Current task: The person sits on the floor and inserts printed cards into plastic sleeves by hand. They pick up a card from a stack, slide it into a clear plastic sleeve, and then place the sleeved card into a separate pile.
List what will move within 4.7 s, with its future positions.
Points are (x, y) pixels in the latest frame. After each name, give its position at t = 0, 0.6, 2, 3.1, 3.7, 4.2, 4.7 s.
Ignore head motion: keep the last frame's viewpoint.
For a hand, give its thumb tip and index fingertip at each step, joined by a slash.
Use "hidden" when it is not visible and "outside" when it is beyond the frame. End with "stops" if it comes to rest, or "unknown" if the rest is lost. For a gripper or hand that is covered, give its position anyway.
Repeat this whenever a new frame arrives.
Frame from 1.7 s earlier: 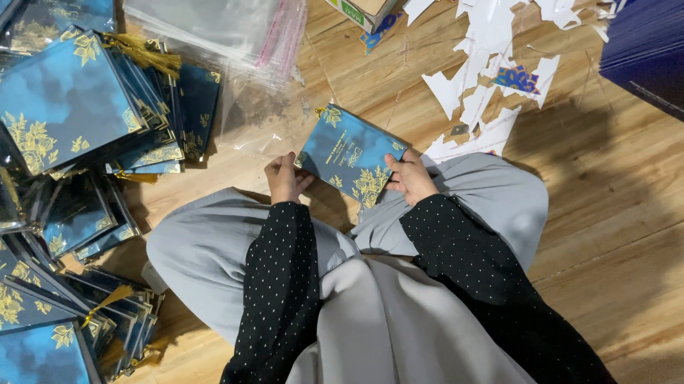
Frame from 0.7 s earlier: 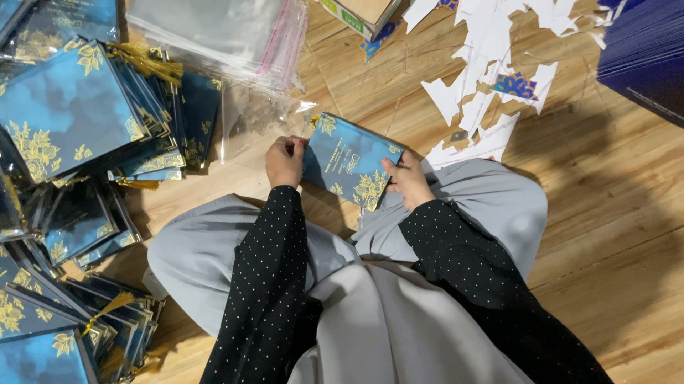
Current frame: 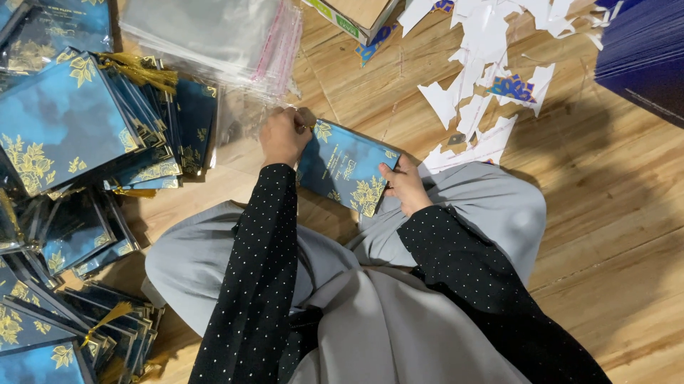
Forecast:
clear plastic sleeve: (262, 128) (260, 131) (259, 136) (246, 130) (247, 114) (256, 114) (256, 112)
left hand: (306, 132)/(298, 127) (309, 128)/(306, 126) (307, 134)/(307, 133) (311, 125)/(311, 124) (313, 132)/(309, 125) (316, 130)/(316, 124) (290, 148)/(249, 154)

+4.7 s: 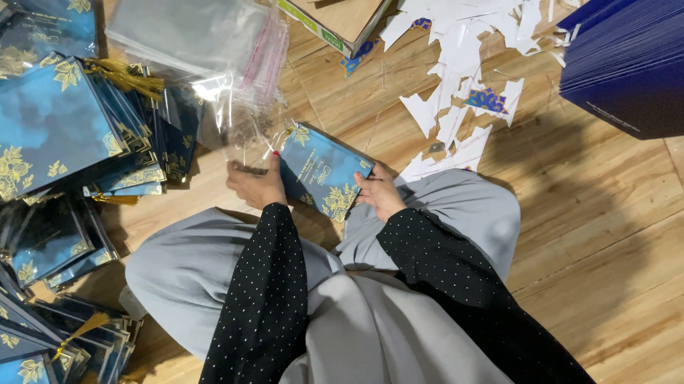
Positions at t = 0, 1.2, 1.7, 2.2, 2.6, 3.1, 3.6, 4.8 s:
blue booklet-style card with gold leaves and tassel: (322, 172) (325, 168) (348, 200) (348, 195) (345, 196) (341, 196) (342, 195) (363, 170)
clear plastic sleeve: (242, 121) (246, 115) (341, 112) (337, 109) (334, 108) (323, 111) (320, 114) (288, 110)
left hand: (275, 157)/(234, 162) (279, 159)/(270, 152) (318, 170)/(311, 151) (320, 168)/(307, 150) (317, 168)/(306, 152) (294, 160)/(299, 152) (307, 170)/(294, 138) (290, 148)/(287, 148)
right hand: (355, 172)/(359, 167) (355, 186)/(362, 179) (384, 140)/(376, 140) (375, 138)/(374, 138) (369, 151)/(370, 145) (360, 167)/(368, 156) (361, 193)/(378, 179) (405, 153)/(412, 158)

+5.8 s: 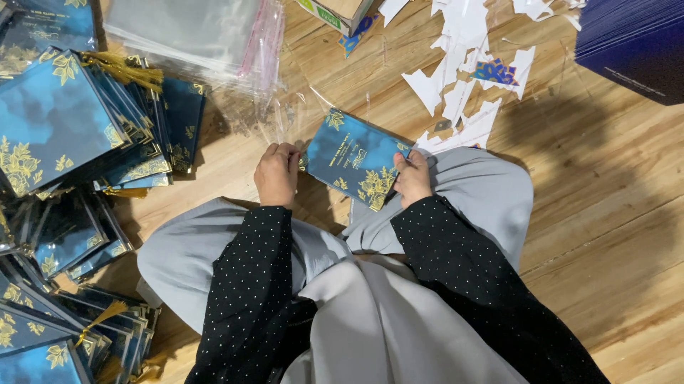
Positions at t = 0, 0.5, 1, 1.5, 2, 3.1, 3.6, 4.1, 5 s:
blue booklet-style card with gold leaves and tassel: (357, 158) (351, 161) (354, 156) (352, 158) (343, 159) (341, 156) (346, 149) stops
clear plastic sleeve: (281, 110) (283, 105) (289, 100) (285, 98) (270, 104) (271, 107) (282, 103) (282, 102) (286, 96)
left hand: (298, 156)/(295, 155) (293, 151)/(294, 150) (297, 154)/(298, 145) (301, 145)/(306, 138) (288, 153)/(289, 148) (273, 151)/(279, 149) (290, 153)/(280, 143) (293, 157)/(283, 142) (284, 144)/(284, 146)
right hand: (398, 151)/(399, 151) (392, 162)/(395, 161) (394, 159)/(397, 155) (392, 161)/(396, 157) (384, 161)/(386, 159) (384, 160)/(385, 156) stops

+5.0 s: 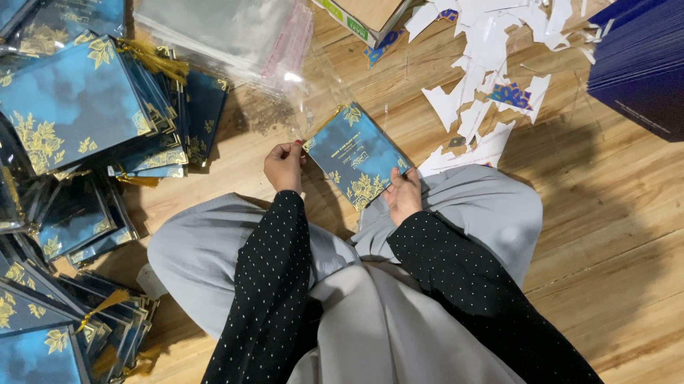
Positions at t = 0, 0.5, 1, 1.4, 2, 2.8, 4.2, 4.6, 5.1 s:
blue booklet-style card with gold leaves and tassel: (358, 157) (357, 151) (358, 146) (357, 146) (355, 145) (353, 143) (358, 185) (363, 181) (390, 152)
clear plastic sleeve: (305, 99) (315, 85) (320, 77) (322, 75) (316, 77) (307, 78) (322, 109) (308, 105) (292, 101)
left hand: (297, 146)/(298, 148) (308, 138)/(296, 133) (302, 138)/(302, 140) (312, 148)/(296, 120) (300, 139)/(298, 137) (296, 143)/(296, 142) (314, 157)/(303, 156) (323, 160)/(316, 136) (307, 145)/(300, 145)
right hand: (397, 164)/(399, 166) (394, 167)/(397, 168) (397, 165)/(398, 165) (398, 165)/(398, 163) (395, 164)/(396, 162) (394, 162)/(396, 159) (378, 177)/(383, 163) (380, 172)/(391, 160) (422, 134)/(431, 143)

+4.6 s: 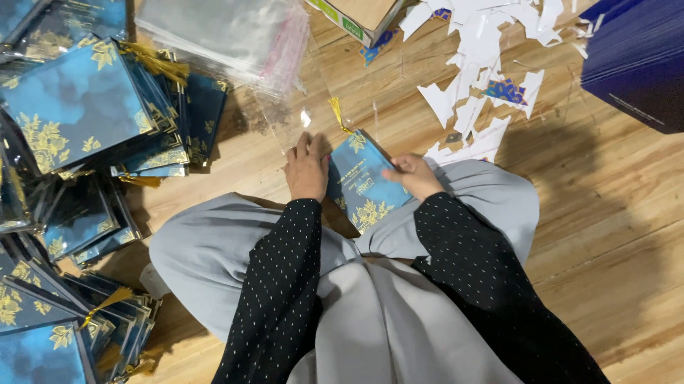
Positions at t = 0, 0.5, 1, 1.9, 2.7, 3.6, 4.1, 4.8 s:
blue booklet-style card with gold leaves and tassel: (366, 181) (392, 151) (393, 147) (422, 210) (369, 173) (374, 165) (374, 171) (370, 166)
clear plastic sleeve: (310, 107) (294, 103) (297, 105) (303, 119) (307, 112) (293, 111) (295, 107) (284, 106)
left hand: (325, 161)/(318, 137) (309, 146)/(302, 147) (302, 149)/(301, 147) (314, 157)/(307, 140) (304, 145)/(306, 143) (321, 161)/(322, 158) (318, 151)/(319, 149) (315, 159)/(315, 156)
right hand: (382, 171)/(392, 160) (423, 133)/(433, 142) (429, 137)/(415, 141) (429, 146)/(409, 167) (400, 145)/(395, 152) (407, 140)/(415, 152) (409, 152)/(409, 153) (409, 152)/(410, 154)

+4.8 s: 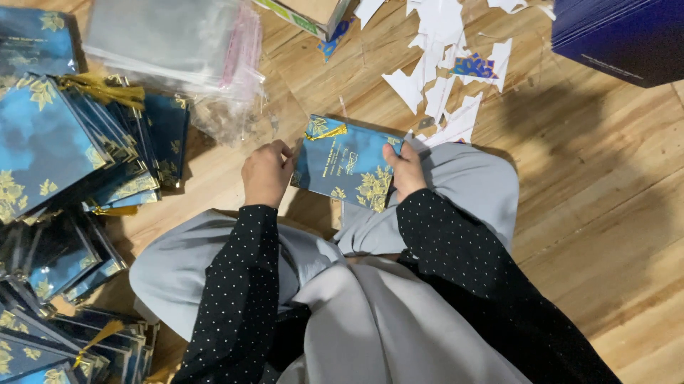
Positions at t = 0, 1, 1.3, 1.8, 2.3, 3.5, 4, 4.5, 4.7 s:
clear plastic sleeve: (246, 113) (268, 119) (265, 115) (266, 107) (269, 108) (258, 123) (257, 119) (249, 119) (249, 119)
left hand: (287, 163)/(286, 159) (298, 166)/(295, 166) (293, 163)/(290, 163) (288, 158)/(288, 150) (288, 151)/(286, 148) (269, 147)/(272, 156) (258, 153)/(260, 162) (257, 149)/(261, 152) (264, 156)/(270, 160)

